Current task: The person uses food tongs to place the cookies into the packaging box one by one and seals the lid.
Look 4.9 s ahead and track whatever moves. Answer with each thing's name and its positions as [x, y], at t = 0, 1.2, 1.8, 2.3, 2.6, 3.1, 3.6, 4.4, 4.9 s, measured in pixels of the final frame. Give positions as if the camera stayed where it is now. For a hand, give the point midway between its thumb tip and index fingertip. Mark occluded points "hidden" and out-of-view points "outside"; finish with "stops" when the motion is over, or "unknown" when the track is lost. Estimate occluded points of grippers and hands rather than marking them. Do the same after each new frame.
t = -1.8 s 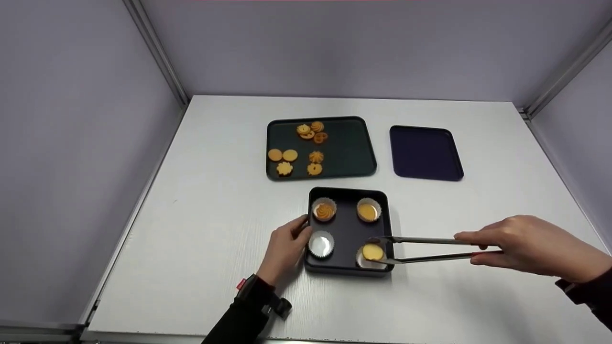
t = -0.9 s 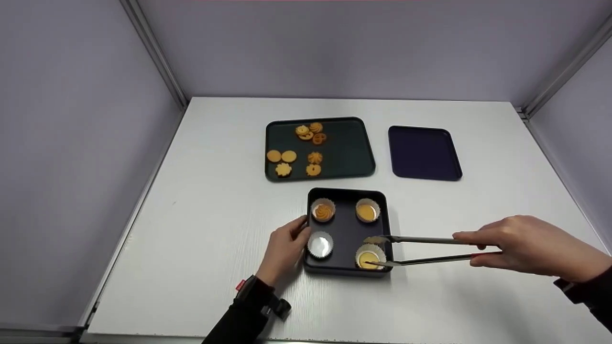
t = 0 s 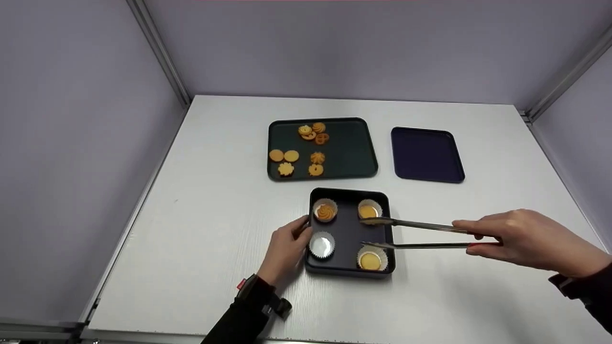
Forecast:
metal tongs with red handles: [447, 237] [435, 187] [413, 176] [398, 174] [390, 172] [379, 170] [371, 169] [363, 167] [365, 163]
right hand: [459, 241] [449, 196] [426, 185] [406, 184] [399, 182] [387, 181] [375, 180] [368, 177] [368, 171]

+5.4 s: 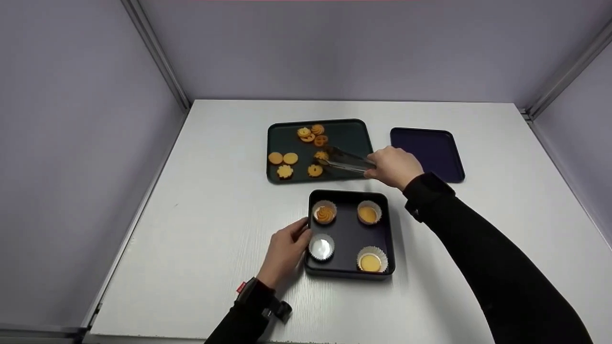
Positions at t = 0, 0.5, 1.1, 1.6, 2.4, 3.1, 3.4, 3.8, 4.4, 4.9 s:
metal tongs with red handles: [364, 165] [365, 167] [370, 168] [379, 169] [392, 174] [404, 185] [409, 192] [411, 201] [411, 218] [407, 232]
orange swirl cookie: [321, 158] [322, 157] [325, 157] [329, 155] [335, 157] [340, 164] [339, 170] [337, 181] [333, 204] [329, 227]
right hand: [366, 171] [365, 171] [372, 174] [381, 174] [395, 180] [411, 191] [415, 197] [416, 206] [417, 223] [412, 235]

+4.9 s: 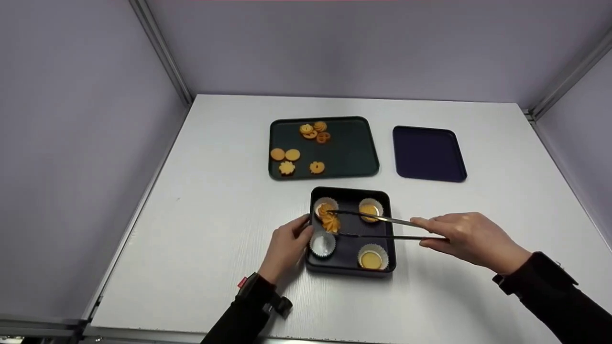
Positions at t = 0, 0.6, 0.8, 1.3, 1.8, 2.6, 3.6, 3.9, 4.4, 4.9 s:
metal tongs with red handles: [409, 230] [405, 239] [403, 240] [401, 242] [400, 242] [402, 241] [430, 222] [437, 213] [447, 193] [453, 189]
orange swirl cookie: [331, 224] [326, 238] [324, 240] [323, 242] [322, 243] [322, 248] stops
right hand: [414, 233] [407, 242] [405, 243] [403, 244] [403, 245] [403, 245] [434, 227] [443, 217] [451, 204] [460, 201]

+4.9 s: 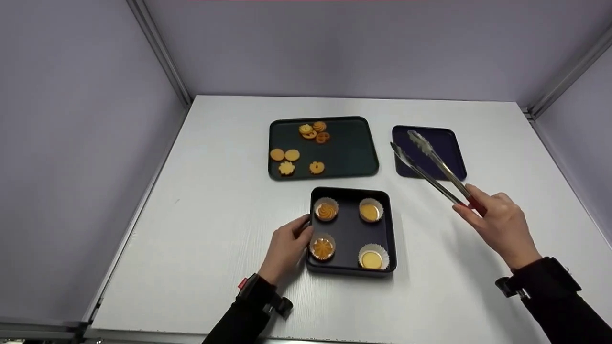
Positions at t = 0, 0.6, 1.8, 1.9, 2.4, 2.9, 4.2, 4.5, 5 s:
metal tongs with red handles: [453, 188] [478, 181] [499, 188] [499, 189] [496, 191] [496, 191] [498, 199] stops
right hand: [460, 200] [483, 193] [500, 204] [500, 205] [498, 207] [497, 209] [500, 211] [508, 194] [498, 182]

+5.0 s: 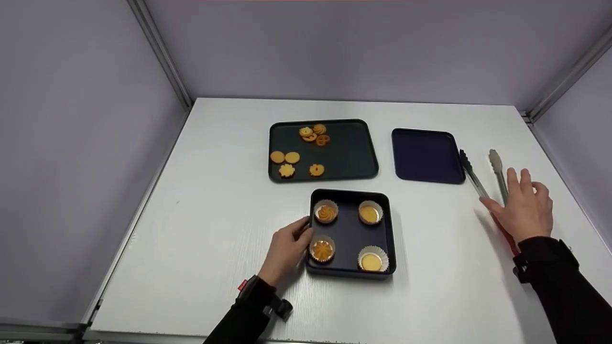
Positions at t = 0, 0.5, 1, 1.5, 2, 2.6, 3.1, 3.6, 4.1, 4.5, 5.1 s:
dark blue square lid: [428, 156] [428, 156] [428, 156] [428, 156] [428, 155] [429, 164] [429, 167] [427, 169] [430, 161] [443, 155] [436, 148]
right hand: [496, 185] [467, 176] [432, 177] [417, 185] [415, 190] [421, 189] [426, 193] [424, 191] [432, 170] [443, 158] [464, 141]

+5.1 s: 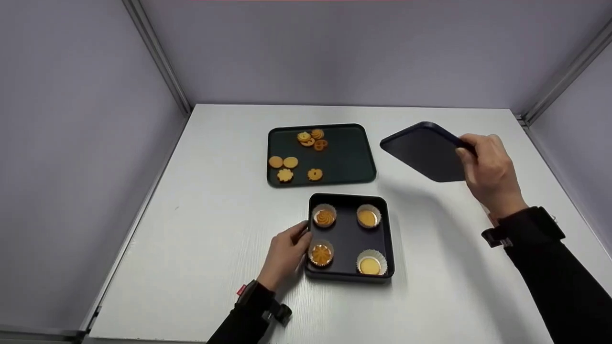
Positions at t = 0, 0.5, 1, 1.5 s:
dark blue square lid: [432, 152] [421, 152] [405, 156] hidden

